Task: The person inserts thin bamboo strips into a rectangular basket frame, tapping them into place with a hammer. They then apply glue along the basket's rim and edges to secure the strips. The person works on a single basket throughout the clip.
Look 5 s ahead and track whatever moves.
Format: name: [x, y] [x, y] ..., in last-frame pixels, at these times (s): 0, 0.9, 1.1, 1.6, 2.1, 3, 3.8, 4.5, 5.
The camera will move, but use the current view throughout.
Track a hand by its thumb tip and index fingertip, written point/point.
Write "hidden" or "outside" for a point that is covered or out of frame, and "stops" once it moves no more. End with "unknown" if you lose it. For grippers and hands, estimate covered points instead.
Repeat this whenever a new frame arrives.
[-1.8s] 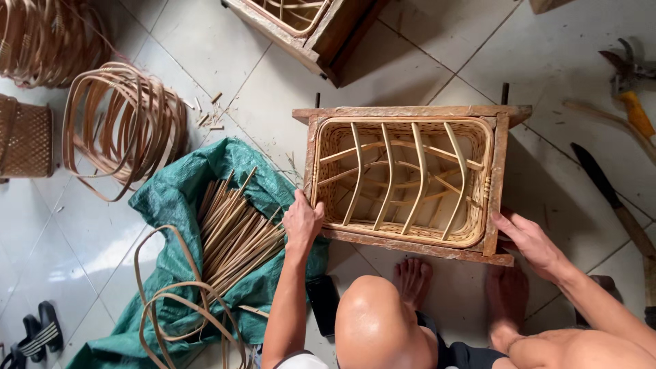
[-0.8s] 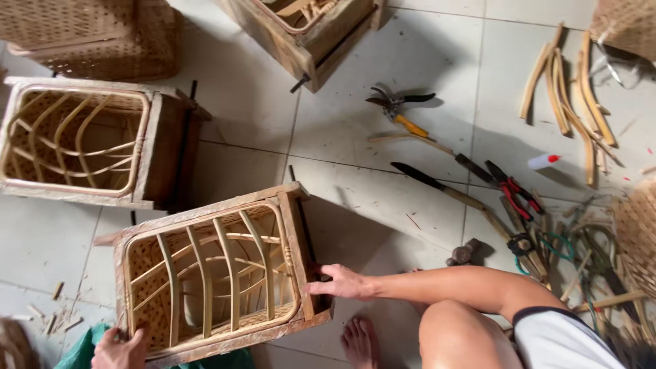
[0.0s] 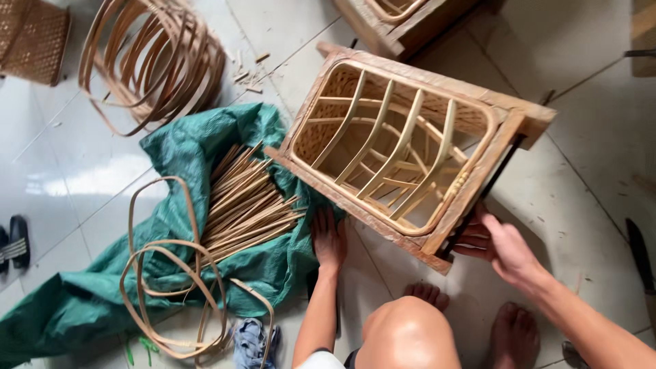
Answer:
wooden mold with woven basket: [395, 152] [394, 162] [390, 163] [403, 179] [434, 167] [367, 127] [296, 113] [327, 76] [327, 76]
darker wooden mold with woven basket: [644, 36] [644, 36] [644, 36] [644, 36] [644, 36] [644, 36] [644, 36] [644, 36] outside
left hand: [339, 223]/[325, 208] [347, 181]/[310, 180] [350, 185]/[312, 180] [345, 184]/[303, 174] [349, 186]/[312, 178] [299, 160]/[305, 157] [258, 120]/[249, 107] outside outside
right hand: [481, 211]/[459, 220] [516, 201]/[519, 192] [525, 174]/[534, 137] [530, 204]/[532, 192] [557, 211]/[562, 193] [491, 157]/[474, 115] [414, 148]/[420, 136] outside outside

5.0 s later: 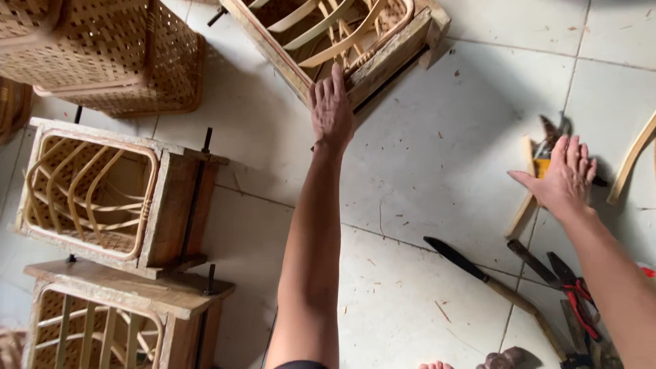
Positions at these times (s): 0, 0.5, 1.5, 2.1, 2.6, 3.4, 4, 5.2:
darker wooden mold with woven basket: [333, 36] [333, 78] [350, 299] [338, 308] [334, 292] [343, 282] [358, 270] [372, 271]
pruning shears with yellow and black handles: [554, 152] [509, 153] stops
long knife with black blade: [484, 279] [476, 259] [471, 237] stops
curved flat bamboo offcut: [528, 190] [490, 179] stops
bunch of short flat bamboo braces: [323, 26] [323, 26] [323, 26] [376, 287] [354, 277] [365, 327] hidden hidden
bunch of long bent bamboo braces: [343, 31] [343, 31] [343, 31] [343, 31] [343, 31] [343, 31] [343, 31] [369, 285]
left hand: [346, 100]/[336, 64] [351, 155]/[337, 123] [313, 342]/[299, 324] [310, 318]/[279, 296] [308, 319]/[271, 295] [264, 346]/[250, 315] [307, 212]/[299, 198] [311, 200]/[280, 172]
right hand: [505, 175]/[559, 135] [475, 268]/[487, 250] [459, 345]/[465, 303] [288, 277]/[319, 259] [302, 308]/[317, 298] [314, 352]/[325, 333] [452, 285]/[462, 251] [349, 212]/[356, 203]

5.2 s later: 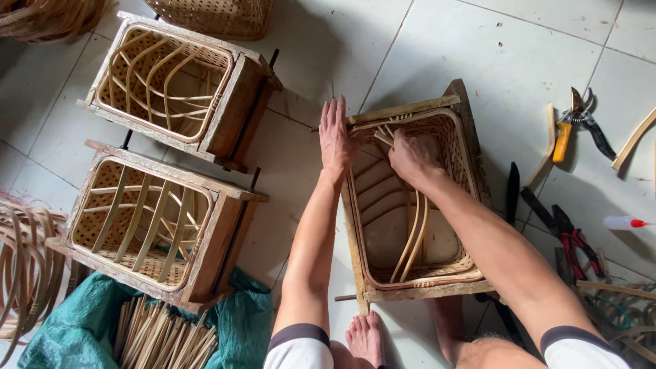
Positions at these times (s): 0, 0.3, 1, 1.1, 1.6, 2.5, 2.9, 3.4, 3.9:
darker wooden mold with woven basket: [418, 197] [422, 204] [406, 183] [402, 186] [405, 188] [397, 182] [397, 178] [395, 187] [395, 188]
bunch of long bent bamboo braces: [418, 205] [454, 218] hidden hidden hidden hidden hidden hidden hidden
pair of long bamboo strips: hidden [415, 205] [415, 205] [409, 189] [399, 196] [365, 139] [279, 150] [298, 152] [315, 157]
bunch of short thin bamboo strips: [381, 195] [381, 195] [381, 195] [381, 195] [381, 195] [381, 195] [378, 176] [383, 188] [378, 191]
left hand: [361, 131]/[340, 96] [361, 135]/[340, 101] [365, 192]/[328, 169] [360, 193]/[326, 171] [362, 194]/[329, 176] [396, 214]/[391, 193] [332, 196]/[318, 202] [347, 206]/[326, 203] [348, 212]/[328, 209]
right hand: [393, 150]/[401, 144] [440, 122]/[443, 113] [408, 170]/[405, 158] [400, 163]/[397, 154] [393, 174]/[390, 173] [372, 147]/[369, 127] [366, 161]/[364, 147] [378, 177]/[374, 170] [380, 199]/[379, 193]

